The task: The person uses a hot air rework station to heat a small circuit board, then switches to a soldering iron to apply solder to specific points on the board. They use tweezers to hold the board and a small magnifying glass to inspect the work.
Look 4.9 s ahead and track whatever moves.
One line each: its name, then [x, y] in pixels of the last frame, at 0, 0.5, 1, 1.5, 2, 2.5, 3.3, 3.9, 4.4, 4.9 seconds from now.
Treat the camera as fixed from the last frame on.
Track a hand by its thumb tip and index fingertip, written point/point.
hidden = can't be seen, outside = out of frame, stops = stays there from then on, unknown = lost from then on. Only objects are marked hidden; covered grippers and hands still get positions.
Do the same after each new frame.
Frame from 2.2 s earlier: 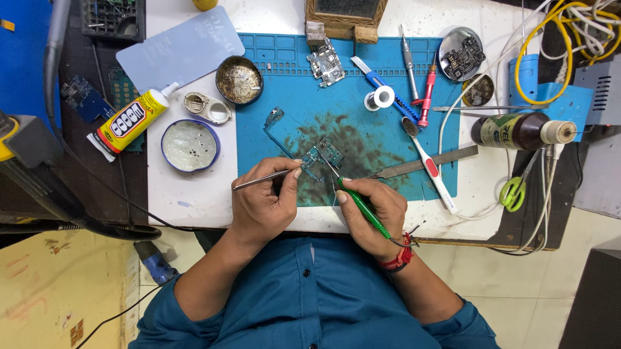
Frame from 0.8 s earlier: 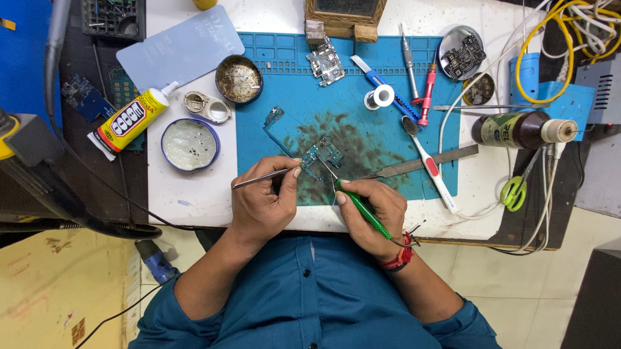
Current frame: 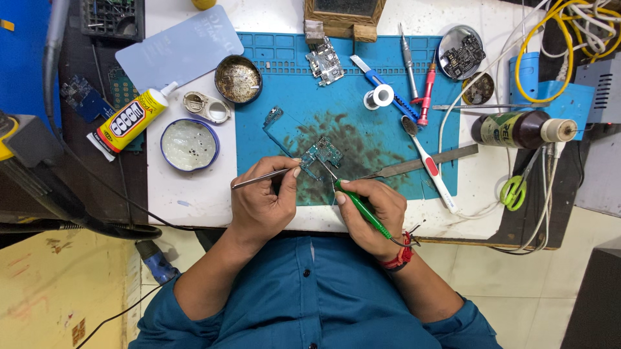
green soldering iron: [357, 202] [356, 205] [362, 202] [336, 189] [341, 175] [325, 164] [324, 163] [379, 200] [372, 195] [366, 204]
metal tweezers: [269, 175] [268, 176] [267, 175] [222, 185] [210, 195] [207, 193] [218, 184] [266, 177] [259, 170] [262, 172]
small teal circuit board with long arm: [321, 155] [321, 155] [321, 155] [311, 166] [318, 154] [304, 145] [298, 151] [305, 151] stops
left hand: [296, 168]/[294, 162] [296, 168]/[294, 162] [293, 170]/[292, 164] [255, 176]/[247, 164] [241, 183]/[228, 170] [237, 182]/[226, 171] [251, 175]/[242, 165] [290, 171]/[289, 160] [288, 165]/[285, 155] [290, 163]/[287, 155]
right hand: [342, 194]/[344, 184] [339, 196]/[343, 186] [343, 194]/[345, 180] [307, 195]/[327, 155] [313, 177]/[327, 146] [311, 168]/[309, 140] [309, 173]/[310, 145] [363, 191]/[366, 175] [350, 180]/[358, 176] [351, 193]/[361, 187]

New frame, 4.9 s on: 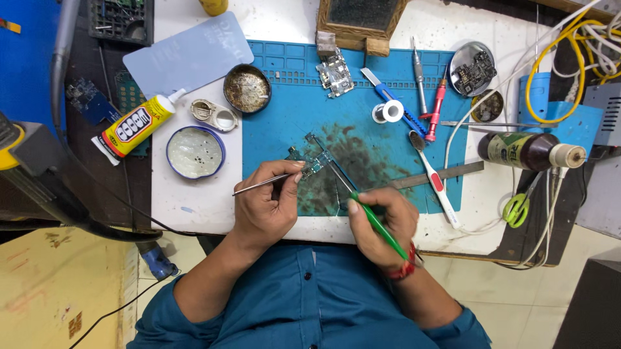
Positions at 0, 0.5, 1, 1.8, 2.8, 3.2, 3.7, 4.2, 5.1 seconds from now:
right hand: [356, 203]/[366, 198] [346, 204]/[354, 198] [342, 199]/[349, 194] stops

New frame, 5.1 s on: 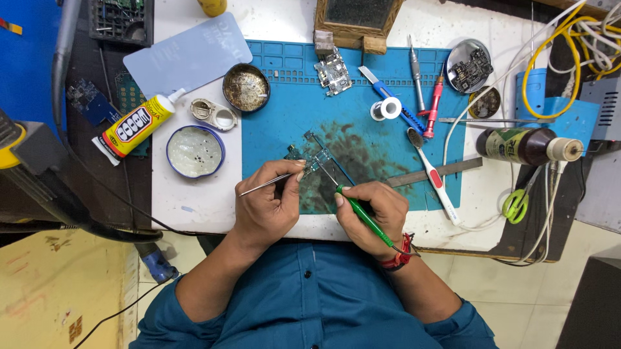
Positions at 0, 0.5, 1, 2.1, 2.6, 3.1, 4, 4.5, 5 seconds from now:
metal tweezers: [274, 180] [270, 181] [275, 181] [274, 181] [259, 190] [156, 188] [162, 184] [159, 182] [158, 187]
left hand: [299, 172]/[295, 166] [300, 173]/[295, 164] [300, 172]/[296, 167] [299, 172]/[296, 166] [283, 184]/[279, 174] [185, 169]/[175, 163] [191, 164]/[183, 160] stops

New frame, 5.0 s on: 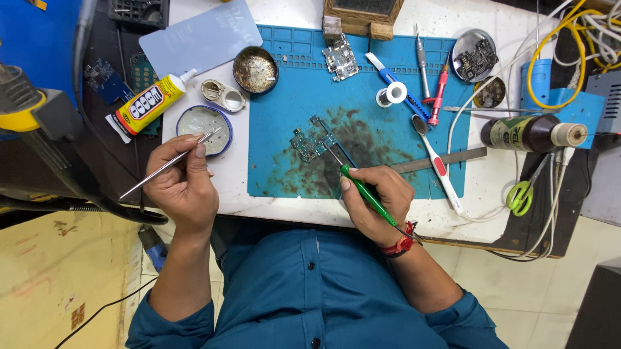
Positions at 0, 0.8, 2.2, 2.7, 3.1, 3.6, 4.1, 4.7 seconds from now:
metal tweezers: [168, 164] [277, 163] [279, 164] [277, 162] stops
left hand: [201, 147]/[192, 143] [303, 153]/[302, 146] stops

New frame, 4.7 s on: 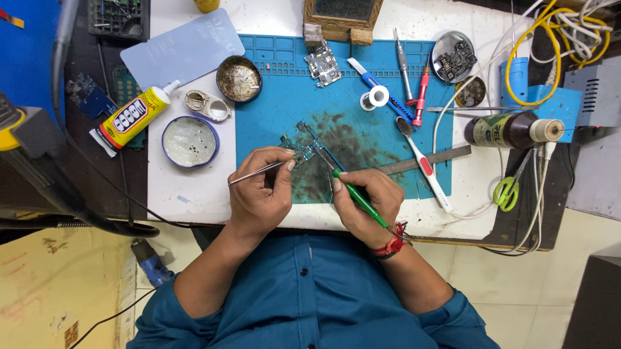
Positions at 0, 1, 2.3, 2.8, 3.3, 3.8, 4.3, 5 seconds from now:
metal tweezers: [264, 170] [301, 67] stops
small white folding magnifier: [208, 105] [208, 105] [208, 105] [217, 126] [243, 163] [292, 166] [296, 168] [296, 170]
left hand: [290, 162]/[287, 156] [341, 278]/[340, 253] [204, 133]/[190, 95] [228, 149]/[205, 124] [248, 173]/[231, 154] [295, 180]/[286, 152] [300, 180]/[292, 153] [303, 179]/[292, 155]
right hand: [338, 182]/[343, 178] [337, 189]/[344, 185] [337, 177]/[337, 161] [328, 181]/[335, 161] [336, 194]/[339, 165] [341, 179]/[348, 172] [339, 182]/[344, 180] [334, 184]/[340, 181]

